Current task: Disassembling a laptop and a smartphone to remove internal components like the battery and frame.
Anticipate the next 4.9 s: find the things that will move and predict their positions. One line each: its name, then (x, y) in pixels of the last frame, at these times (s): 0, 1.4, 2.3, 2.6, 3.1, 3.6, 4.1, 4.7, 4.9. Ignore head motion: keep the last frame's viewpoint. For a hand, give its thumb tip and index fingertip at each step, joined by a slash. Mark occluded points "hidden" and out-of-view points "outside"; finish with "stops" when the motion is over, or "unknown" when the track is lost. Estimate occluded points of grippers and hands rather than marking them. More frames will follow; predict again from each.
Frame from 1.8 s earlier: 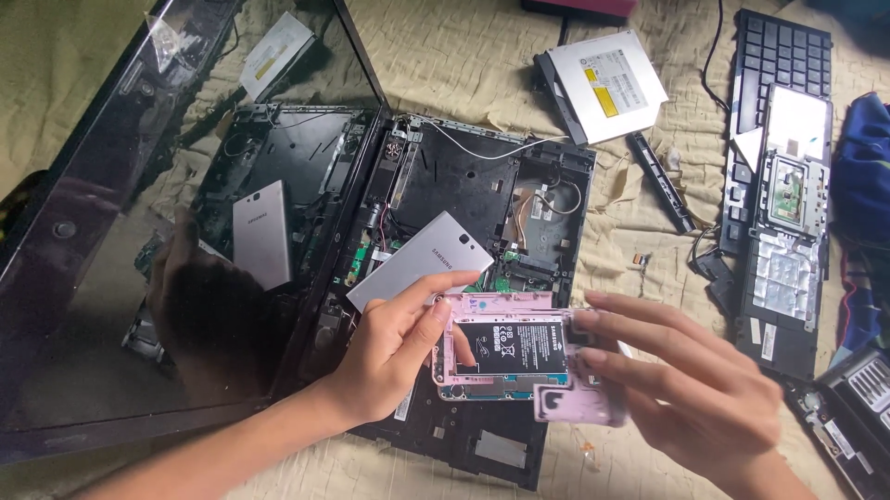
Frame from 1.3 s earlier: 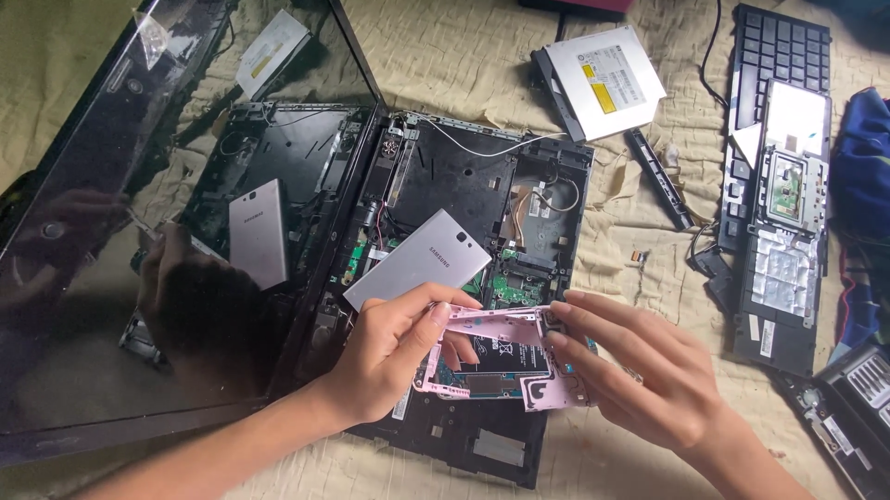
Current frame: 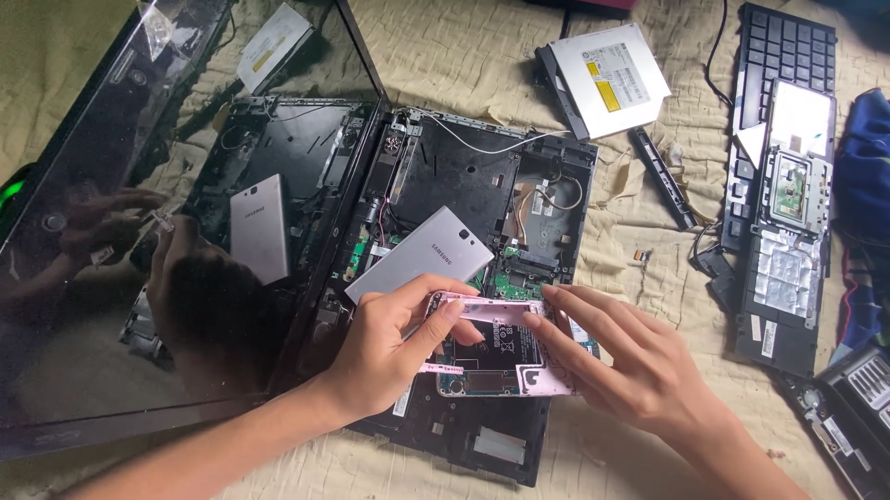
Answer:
pink phone frame piece with blue sticker: (466, 310) (465, 303) (460, 304) (455, 290) (449, 283) stops
pink phone frame piece with camera window: (549, 364) (538, 340) (545, 339) (556, 331) (617, 301) (611, 305) stops
left hand: (458, 309)/(476, 300) (455, 305)/(471, 296) (451, 303)/(467, 299) (430, 285)/(439, 311) (422, 280)/(431, 304) (419, 277)/(435, 295) stops
right hand: (544, 347)/(532, 316) (565, 336)/(570, 279) (572, 324)/(555, 321) (582, 313)/(565, 313) (638, 275)/(624, 275) (633, 280)/(622, 280) stops

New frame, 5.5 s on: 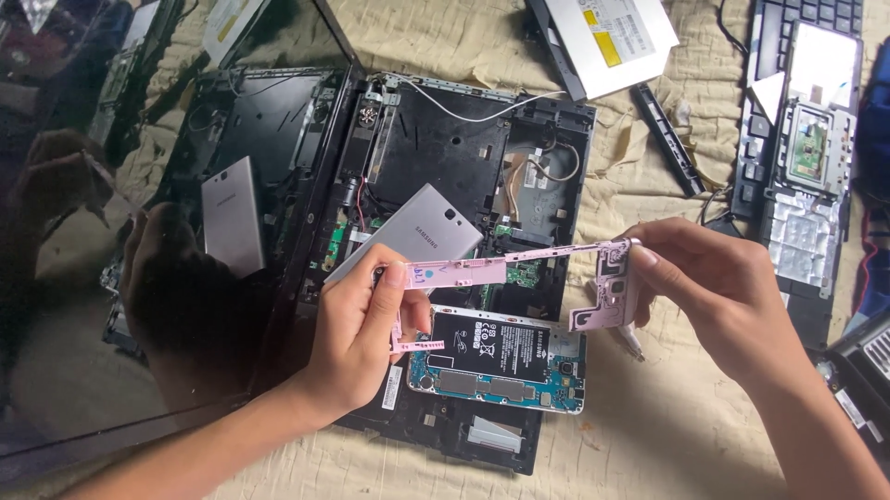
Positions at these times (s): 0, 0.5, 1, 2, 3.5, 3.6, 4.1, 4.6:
pink phone frame piece with camera window: (613, 285) (614, 285) (622, 284) (567, 306) (668, 284) (667, 278) (626, 285) (627, 282)
right hand: (635, 257)/(620, 262) (632, 256)/(621, 264) (668, 260)/(631, 243) (573, 315)/(585, 356) (675, 270)/(680, 242) (675, 270)/(683, 229) (635, 282)/(635, 228) (640, 281)/(646, 227)

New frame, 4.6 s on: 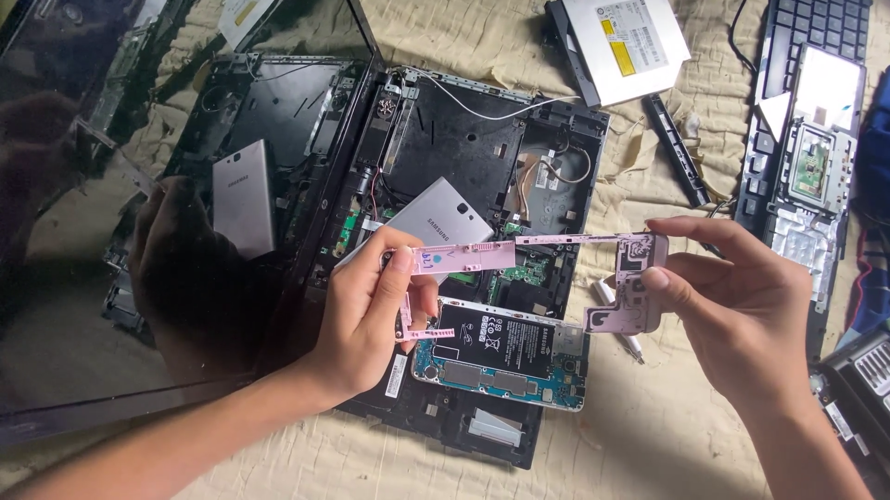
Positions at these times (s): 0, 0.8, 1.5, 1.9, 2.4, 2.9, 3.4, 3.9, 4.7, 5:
pink phone frame piece with blue sticker: (438, 260) (440, 259) (429, 268) (457, 263) (441, 313) (483, 369) (506, 398) (496, 394) (489, 374) (488, 375)
pink phone frame piece with camera window: (636, 283) (637, 296) (717, 265) (716, 235) (696, 212) (710, 207) (773, 214) (676, 228) (684, 225) (655, 213)
left hand: (407, 256)/(424, 275) (413, 261)/(436, 254) (377, 295)/(454, 255) (448, 288)/(453, 296) (473, 332)/(451, 339) (514, 385)/(537, 376) (518, 410)/(568, 379) (513, 400)/(557, 372) (496, 381)/(537, 358) (495, 384)/(536, 358)
right hand: (649, 282)/(657, 231) (647, 279)/(654, 248) (728, 264)/(723, 241) (715, 256)/(707, 239) (711, 233)/(705, 232) (735, 225)/(715, 213) (712, 274)/(710, 261) (665, 286)/(689, 224) (618, 329)/(685, 212) (596, 311)/(605, 259)

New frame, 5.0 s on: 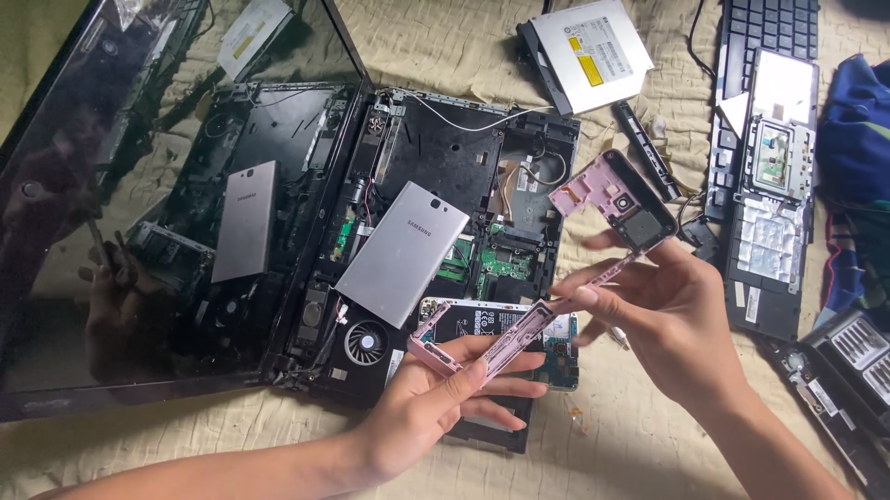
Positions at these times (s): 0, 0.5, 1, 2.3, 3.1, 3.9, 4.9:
pink phone frame piece with blue sticker: (480, 361) (482, 361) (478, 363) (471, 363) (474, 303) (428, 305) (427, 307)
pink phone frame piece with camera window: (622, 203) (629, 204) (653, 234) (629, 215) (696, 206) (621, 233) (610, 235)
left hand: (486, 367)/(525, 344) (488, 365)/(526, 344) (485, 365)/(524, 344) (477, 362)/(519, 347) (477, 302)/(435, 208) (468, 293)/(412, 250) (470, 302)/(407, 235)
right hand: (575, 295)/(581, 248) (577, 315)/(606, 285) (568, 325)/(607, 282) (559, 324)/(591, 291) (580, 287)/(621, 263) (520, 295)/(556, 279) (512, 302)/(549, 287)

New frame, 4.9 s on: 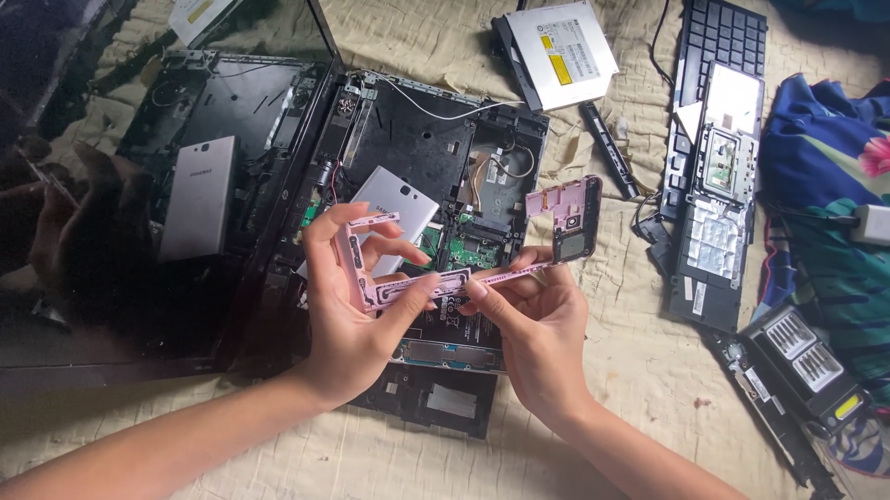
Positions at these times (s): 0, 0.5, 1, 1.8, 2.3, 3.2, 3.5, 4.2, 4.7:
pink phone frame piece with blue sticker: (389, 289) (406, 279) (409, 268) (414, 238) (422, 252) (409, 282) (410, 279) (402, 240) (409, 227)
pink phone frame piece with camera window: (570, 218) (591, 191) (540, 246) stops
opened smartphone with exposed battery: (438, 329) (438, 329) (438, 329) (438, 329) (469, 313) (538, 272) (544, 272) (542, 266) (489, 301)
left hand: (433, 285)/(371, 215) (410, 267)/(370, 211) (405, 285)/(362, 206) (433, 285)/(409, 206) (432, 285)/(390, 192) (418, 293)/(411, 204) (420, 291)/(407, 202) (402, 256)/(392, 159) (466, 352)/(464, 263)
right hand: (475, 287)/(512, 274) (507, 284)/(533, 255) (623, 312)/(621, 307) (515, 381)/(500, 285) (513, 369)/(497, 277) (563, 276)/(565, 225) (575, 282)/(570, 215) (562, 315)/(554, 226) (526, 363)/(516, 265)

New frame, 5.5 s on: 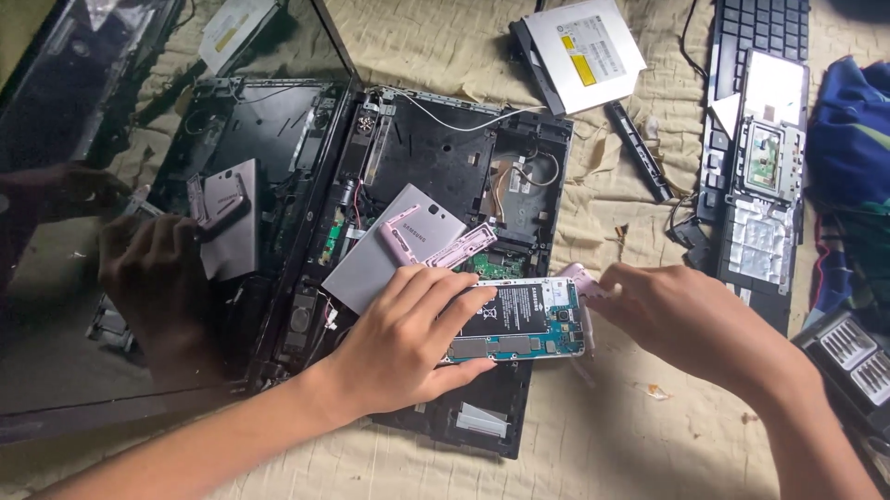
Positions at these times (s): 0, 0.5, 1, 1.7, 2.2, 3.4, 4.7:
small white screwdriver: (588, 331) (594, 319) (654, 263) (607, 315) (612, 316) (612, 302) (637, 310)
left hand: (497, 360)/(486, 296) (500, 359)/(482, 290) (477, 363)/(507, 345) (479, 344)/(500, 340) (477, 345)/(498, 342) (470, 352)/(501, 339) (481, 356)/(499, 314)
right hand: (592, 303)/(610, 310) (587, 323)/(612, 334) (634, 287)/(629, 290) (568, 324)/(595, 350) (574, 312)/(616, 345) (586, 313)/(583, 293) (588, 327)/(594, 325)

